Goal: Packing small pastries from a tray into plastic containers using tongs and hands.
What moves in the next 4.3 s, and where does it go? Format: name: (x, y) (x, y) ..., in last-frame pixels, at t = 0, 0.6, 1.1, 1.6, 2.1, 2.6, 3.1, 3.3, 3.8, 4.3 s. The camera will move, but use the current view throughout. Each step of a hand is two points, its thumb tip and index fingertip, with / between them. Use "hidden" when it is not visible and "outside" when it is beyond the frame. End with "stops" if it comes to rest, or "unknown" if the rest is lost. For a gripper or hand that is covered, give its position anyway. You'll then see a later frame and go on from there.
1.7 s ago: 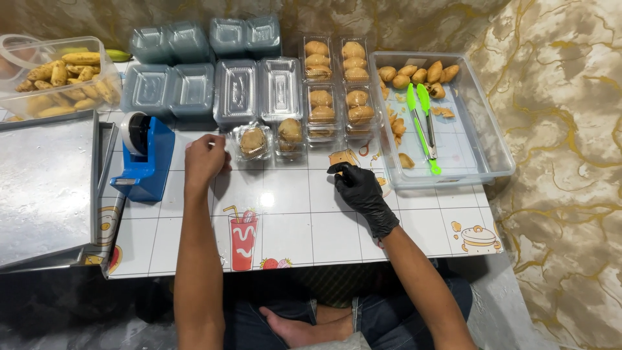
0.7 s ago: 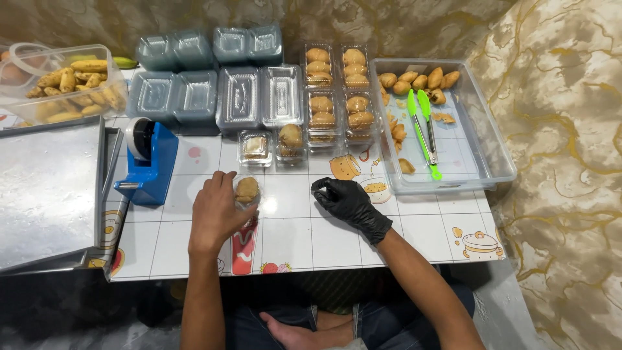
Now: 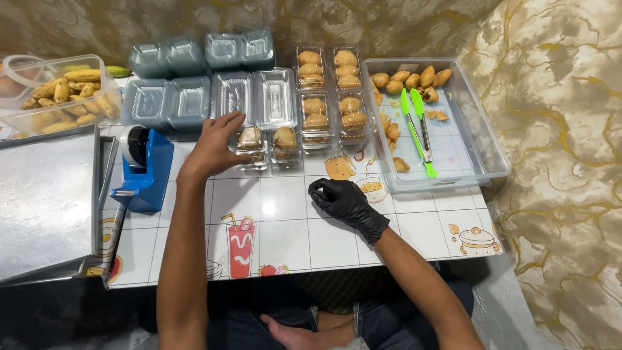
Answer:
left hand: (249, 164)/(244, 118) (248, 164)/(248, 135) (253, 171)/(223, 132) (244, 176)/(228, 139) (210, 159)/(207, 140) (233, 71)/(237, 59) (228, 62)/(238, 50) (228, 58)/(236, 48) (185, 67)/(185, 54) (183, 56)/(181, 52)

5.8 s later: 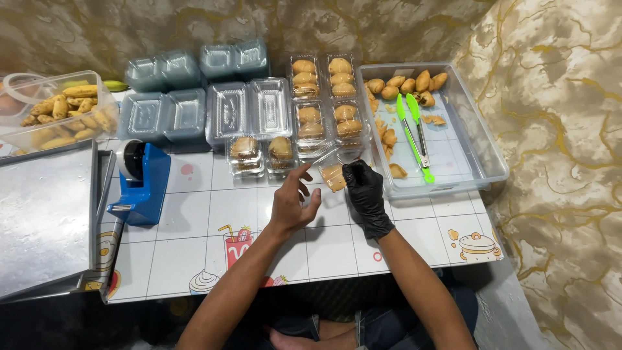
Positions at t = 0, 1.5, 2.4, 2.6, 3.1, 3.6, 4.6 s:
small clear plastic clamshell container: (327, 171) (320, 201) (324, 200) stops
green-tipped metal tongs: (414, 134) (413, 126) (413, 134) (416, 137) (429, 133) (447, 121) (453, 120)
left hand: (318, 189)/(310, 164) (314, 182)/(333, 181) (311, 179)/(330, 180) (310, 179)/(330, 179) (313, 179)/(330, 177) (314, 179)/(331, 179) (313, 182)/(330, 183)
right hand: (345, 166)/(350, 173) (411, 142)/(420, 138) (436, 162)/(431, 143) (439, 165)/(434, 151) (445, 163)/(446, 146) (468, 151)/(454, 136) (469, 132)/(477, 139)

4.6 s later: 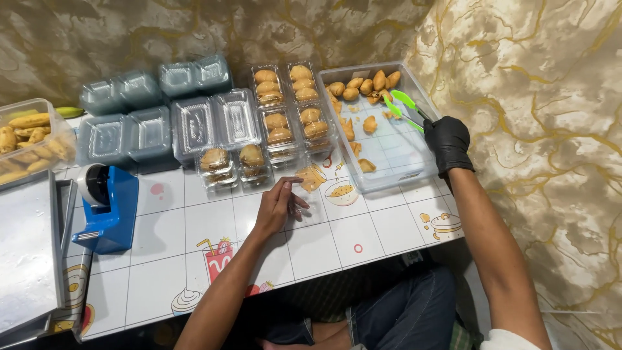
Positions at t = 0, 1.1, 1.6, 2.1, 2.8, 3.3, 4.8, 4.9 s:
green-tipped metal tongs: (410, 114) (403, 109) (403, 110) (419, 105) (396, 133) (396, 145) (362, 171) (372, 158)
broken pastry with exposed filling: (386, 96) (384, 96) (384, 95) (393, 80) (367, 94) (366, 95) (316, 150) (331, 128)
left hand: (287, 185)/(304, 183) (288, 182)/(304, 182) (288, 183)/(304, 182) (285, 182)/(302, 181) (292, 184)/(297, 190) (292, 183)/(297, 188) (292, 182)/(294, 171) (293, 184)/(292, 167)
right hand: (425, 123)/(434, 129) (411, 120)/(416, 118) (413, 126)/(418, 107) (428, 128)/(438, 105) (402, 155)/(406, 141) (408, 161)/(398, 150) (381, 194)/(380, 170) (387, 184)/(390, 159)

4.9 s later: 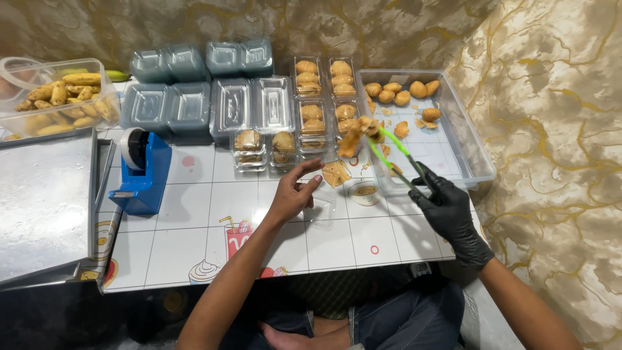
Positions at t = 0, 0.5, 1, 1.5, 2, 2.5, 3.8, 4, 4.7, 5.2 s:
green-tipped metal tongs: (400, 163) (456, 116) (461, 117) (461, 121) (471, 132) (454, 136) (427, 138) (412, 168) (377, 210) (373, 208)
broken pastry with exposed filling: (364, 128) (439, 83) (433, 100) (428, 106) stops
oval golden pastry: (431, 115) (431, 115) (431, 115) (431, 115) (431, 115) (431, 115) (394, 112) (372, 142) (335, 200) (331, 201)
left hand: (319, 178)/(320, 162) (316, 174)/(318, 170) (316, 176)/(319, 174) (313, 174)/(316, 172) (313, 175)/(315, 172) (310, 172)/(312, 170) (316, 183)/(304, 192) (319, 188)/(310, 193) (312, 196)/(315, 197) (312, 198)/(315, 198)
right hand: (411, 192)/(419, 167) (454, 135)/(469, 124) (469, 128)/(474, 111) (477, 129)/(481, 129) (480, 143)/(495, 139) (467, 148)/(476, 144) (436, 163)/(439, 149) (430, 191)/(428, 178) (403, 234)/(399, 225) (402, 229)/(400, 218)

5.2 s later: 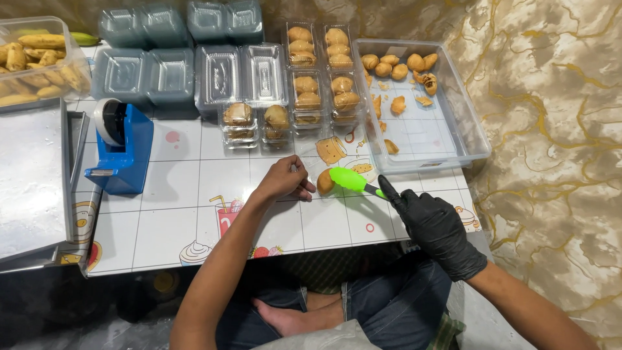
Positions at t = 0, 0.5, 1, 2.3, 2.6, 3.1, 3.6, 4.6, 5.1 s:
small clear plastic clamshell container: (317, 183) (318, 183) (315, 186) (322, 182) (325, 184) (314, 167) (319, 164) (315, 157) (316, 158)
green-tipped metal tongs: (369, 188) (376, 177) (390, 160) (408, 129) stops
oval golden pastry: (327, 181) (327, 184) (327, 184) (327, 184) (327, 185) (314, 165) (320, 162) (317, 154) (317, 155)
left hand: (306, 177)/(309, 177) (306, 176)/(309, 178) (307, 176)/(309, 177) (303, 170)/(309, 169) (318, 175)/(305, 166) (309, 157)/(301, 148) (314, 159)/(303, 146) (310, 165)/(306, 157) (311, 165)/(306, 158)
right hand: (398, 209)/(396, 198) (400, 197)/(394, 177) (407, 180)/(408, 160) (340, 166)/(341, 158) (339, 185)/(339, 169) (320, 158)/(319, 163) (322, 160)/(316, 149) (313, 151)/(313, 141) (313, 152)/(314, 140)

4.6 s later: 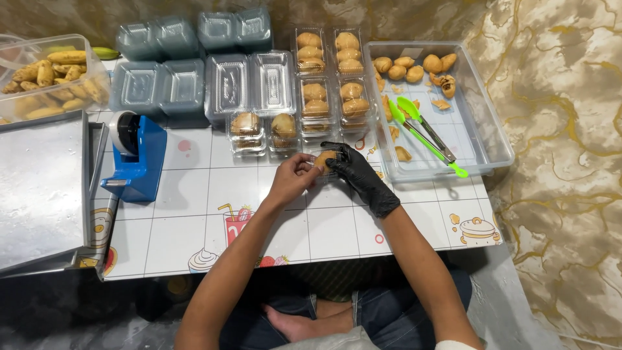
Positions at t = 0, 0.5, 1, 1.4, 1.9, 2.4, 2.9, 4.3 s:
oval golden pastry: (327, 161) (327, 162) (332, 157) (331, 156) (330, 158) (328, 162) (328, 160) (339, 160)
left hand: (321, 171)/(317, 163) (322, 172)/(317, 164) (306, 209)/(304, 207) (112, 166)/(131, 212) (111, 167)/(115, 171) (106, 170)/(112, 176) (111, 200)/(116, 198) (333, 166)/(323, 139)
right hand: (324, 157)/(324, 147) (324, 158)/(326, 146) (332, 152)/(334, 139) (332, 152)/(332, 140) (334, 150)/(330, 141) (330, 156)/(330, 167) (327, 154)/(328, 142) (338, 153)/(336, 131)

